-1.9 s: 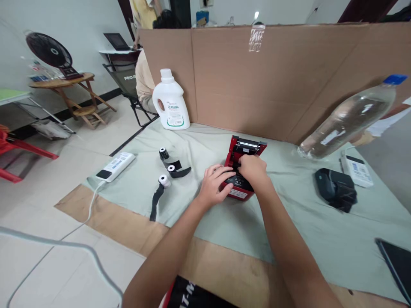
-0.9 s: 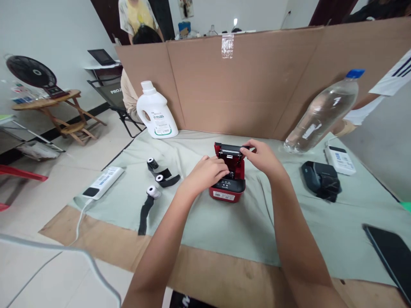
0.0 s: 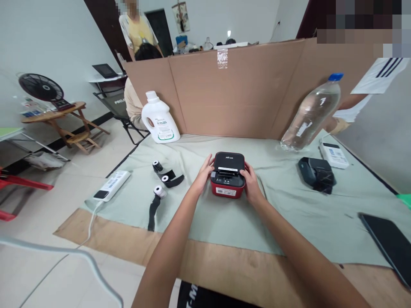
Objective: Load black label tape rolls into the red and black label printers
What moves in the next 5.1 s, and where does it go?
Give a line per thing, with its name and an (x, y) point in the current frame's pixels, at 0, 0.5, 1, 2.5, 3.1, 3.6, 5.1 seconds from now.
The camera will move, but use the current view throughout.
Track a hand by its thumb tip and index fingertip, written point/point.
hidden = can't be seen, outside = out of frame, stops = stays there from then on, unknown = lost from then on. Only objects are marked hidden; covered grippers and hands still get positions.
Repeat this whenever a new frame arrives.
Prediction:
red and black label printer: (228, 176) (228, 176) (228, 176) (163, 147) stops
small black label printer: (316, 174) (316, 174) (316, 174) (316, 174) (314, 174) (238, 167) (232, 174)
left hand: (215, 168)/(212, 154) (217, 170)/(217, 156) (216, 170)/(217, 157) (150, 145)/(154, 144) (184, 197)/(190, 195) (236, 214)/(235, 196) (216, 173)/(223, 167)
right hand: (241, 170)/(241, 161) (240, 171)/(241, 160) (241, 171)/(241, 161) (169, 153)/(176, 141) (299, 167)/(316, 157) (230, 168)/(244, 152) (240, 158)/(244, 152)

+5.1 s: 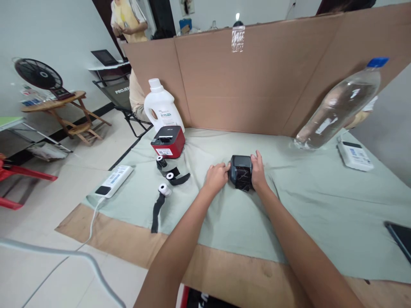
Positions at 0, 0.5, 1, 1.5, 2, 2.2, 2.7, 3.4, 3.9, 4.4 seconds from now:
left hand: (225, 171)/(231, 165) (225, 171)/(231, 165) (224, 171)/(231, 164) (224, 172)/(231, 164) (225, 170)/(231, 160) (225, 170)/(229, 157) (225, 173)/(232, 162) stops
right hand: (252, 156)/(256, 149) (251, 156)/(255, 149) (252, 156)/(252, 150) (252, 159)/(251, 151) (253, 158)/(251, 152) (253, 158)/(251, 152) (252, 157)/(250, 151) (251, 159)/(247, 155) (251, 167)/(246, 154) (249, 144)/(248, 145)

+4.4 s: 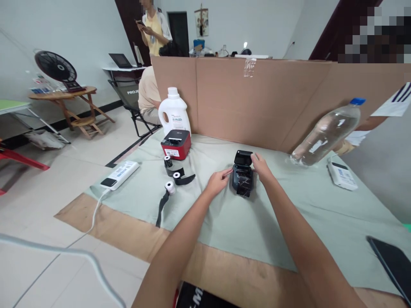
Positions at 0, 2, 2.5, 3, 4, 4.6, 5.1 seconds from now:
black label tape roll: (178, 178) (178, 178) (183, 177) (219, 167) (228, 169) (245, 170) (243, 172)
right hand: (251, 155)/(250, 156) (176, 169)/(169, 169) (180, 178)/(177, 177) (224, 172)/(220, 161) (234, 170)/(231, 166) (249, 159)/(248, 159) (247, 164)/(244, 165)

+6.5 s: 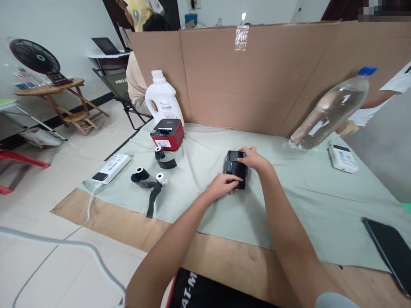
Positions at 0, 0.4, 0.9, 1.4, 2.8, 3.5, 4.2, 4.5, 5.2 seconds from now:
red and black label printer: (168, 134) (168, 134) (168, 134) (168, 134) (168, 132) (225, 155) (232, 161) stops
small black label printer: (236, 167) (234, 164) (251, 162) (321, 172) stops
left hand: (238, 182)/(243, 180) (238, 183)/(244, 183) (238, 188)/(243, 187) (240, 188)/(244, 188) (156, 132)/(158, 133) (211, 157)/(211, 148) (220, 162)/(219, 155) (220, 163)/(218, 154) (219, 166)/(222, 160)
right hand: (238, 158)/(238, 151) (227, 164)/(236, 149) (241, 165)/(249, 148) (312, 168)/(328, 156) unknown

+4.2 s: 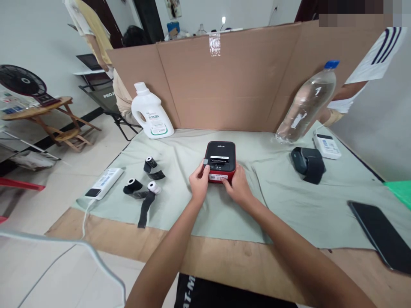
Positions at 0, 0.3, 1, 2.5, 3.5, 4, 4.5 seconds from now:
thick patterned black tape roll: (132, 186) (132, 186) (132, 186) (132, 186) (132, 186) (132, 186) (146, 166)
right hand: (222, 177)/(231, 160) (224, 176)/(234, 157) (225, 175)/(232, 157) (223, 161)/(219, 161) (167, 155)/(168, 151) (119, 178)/(130, 175) (152, 167)/(144, 158)

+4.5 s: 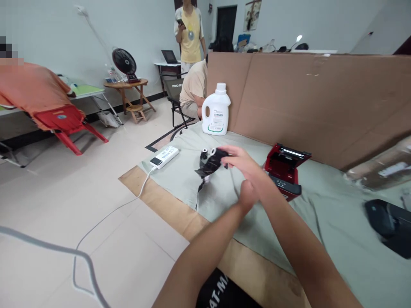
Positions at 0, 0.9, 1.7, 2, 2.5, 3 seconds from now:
red and black label printer: (283, 175) (286, 182) (285, 182) (284, 182) (288, 182) (283, 181)
thick patterned black tape roll: (216, 158) (296, 167) (279, 176) (279, 177) (286, 178) hidden
left hand: (269, 182)/(267, 175) (275, 191)/(261, 165) (280, 194)/(277, 187) (282, 191)/(276, 186) (281, 197)/(279, 196) (278, 199)/(279, 200)
right hand: (223, 161)/(215, 150) (308, 167)/(296, 161) (286, 172)/(277, 168) (283, 176)/(277, 171) (319, 157)/(312, 156) (296, 181)/(295, 162)

